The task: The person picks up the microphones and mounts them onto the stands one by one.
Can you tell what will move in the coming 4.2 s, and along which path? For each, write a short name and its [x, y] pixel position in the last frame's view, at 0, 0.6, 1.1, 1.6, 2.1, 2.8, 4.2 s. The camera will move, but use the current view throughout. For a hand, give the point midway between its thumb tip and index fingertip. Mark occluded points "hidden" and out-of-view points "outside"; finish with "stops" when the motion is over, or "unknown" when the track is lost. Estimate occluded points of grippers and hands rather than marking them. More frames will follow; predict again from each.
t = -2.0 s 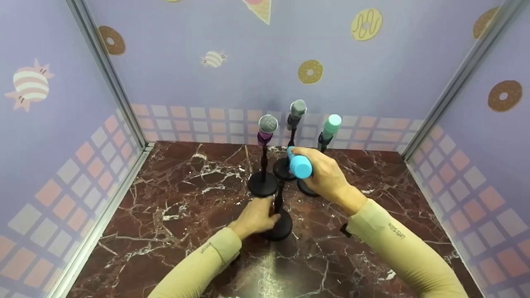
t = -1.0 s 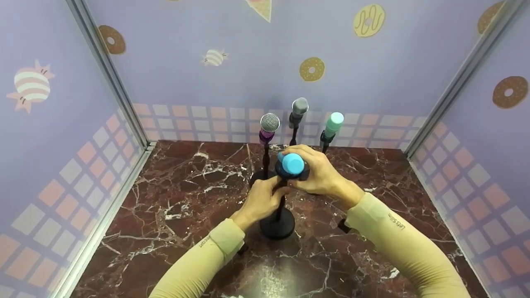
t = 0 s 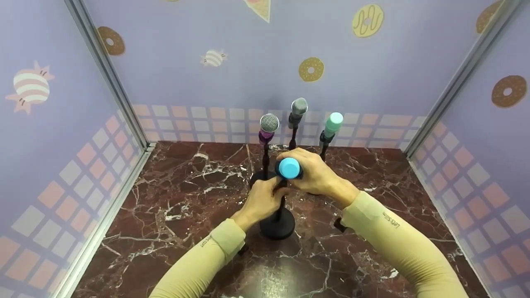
left hand: [283, 188] [282, 190] [285, 188] [280, 202] [278, 211] [280, 204] [279, 196]
right hand: [280, 166] [278, 172] [282, 172] [291, 180] [281, 198] [280, 218] [279, 221]

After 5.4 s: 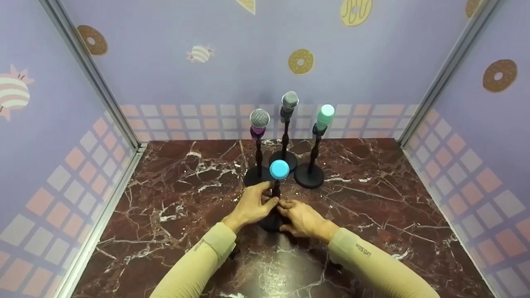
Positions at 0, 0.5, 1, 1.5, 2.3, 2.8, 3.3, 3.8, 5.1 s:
blue microphone: [279, 170] [279, 170] [279, 170] [281, 169] [282, 169] [281, 169] [281, 168] [281, 168] [283, 147]
left hand: [275, 192] [275, 190] [274, 191] [276, 190] [277, 189] [276, 183] [275, 184] [276, 183] [277, 166]
right hand: [276, 214] [276, 214] [276, 214] [277, 214] [277, 214] [277, 213] [275, 211] [272, 189] [270, 187]

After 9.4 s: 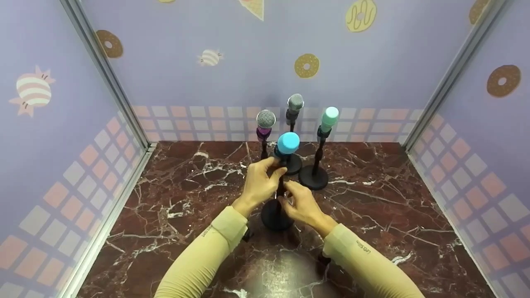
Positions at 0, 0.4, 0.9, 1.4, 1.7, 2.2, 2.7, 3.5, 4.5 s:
left hand: [282, 164] [282, 165] [282, 165] [282, 166] [282, 166] [282, 166] [282, 166] [283, 166] [273, 210]
right hand: [278, 190] [277, 190] [277, 190] [277, 188] [277, 189] [276, 192] [277, 193] [277, 193] [277, 211]

